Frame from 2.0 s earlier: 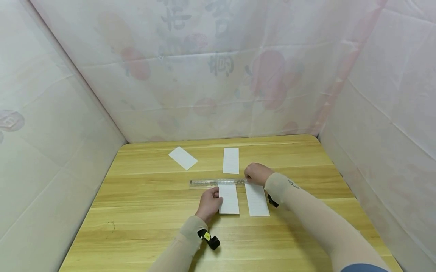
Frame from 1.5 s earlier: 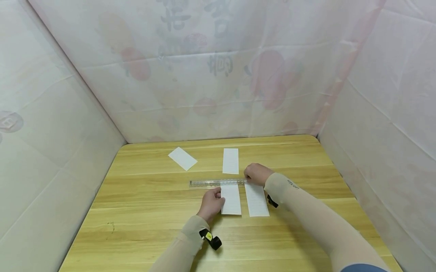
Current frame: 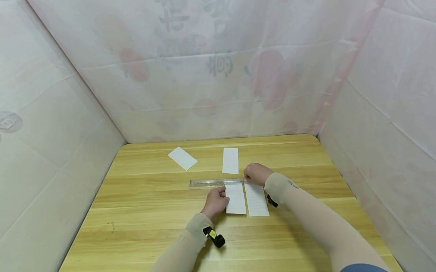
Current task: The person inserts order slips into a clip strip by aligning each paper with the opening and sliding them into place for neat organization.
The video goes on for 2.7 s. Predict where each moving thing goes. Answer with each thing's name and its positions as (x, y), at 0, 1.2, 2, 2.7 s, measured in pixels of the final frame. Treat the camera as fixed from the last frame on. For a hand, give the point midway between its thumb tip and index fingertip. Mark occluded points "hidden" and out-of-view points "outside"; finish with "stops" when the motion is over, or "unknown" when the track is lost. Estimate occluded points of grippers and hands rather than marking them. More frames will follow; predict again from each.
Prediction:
left hand: (233, 194) (238, 195) (242, 204) unknown

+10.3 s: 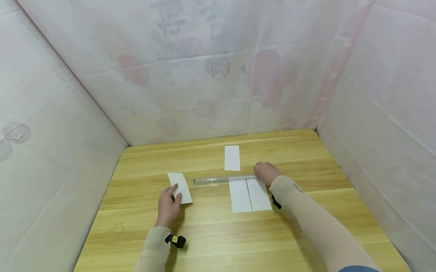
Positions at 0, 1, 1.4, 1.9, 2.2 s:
white paper order slip: (181, 188) (198, 197) (199, 199) (201, 201) hidden
left hand: (185, 190) (197, 198) (199, 201) (200, 203) unknown

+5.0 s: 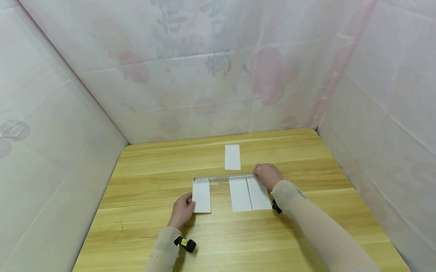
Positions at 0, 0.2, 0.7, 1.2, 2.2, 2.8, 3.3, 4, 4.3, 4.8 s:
white paper order slip: (201, 196) (201, 196) (202, 196) (204, 196) (206, 195) (206, 195) (207, 194) (210, 194) (211, 193) (214, 193)
left hand: (199, 198) (199, 198) (200, 198) (201, 198) (204, 197) (204, 193) (205, 191) (208, 191) (209, 191) (212, 190)

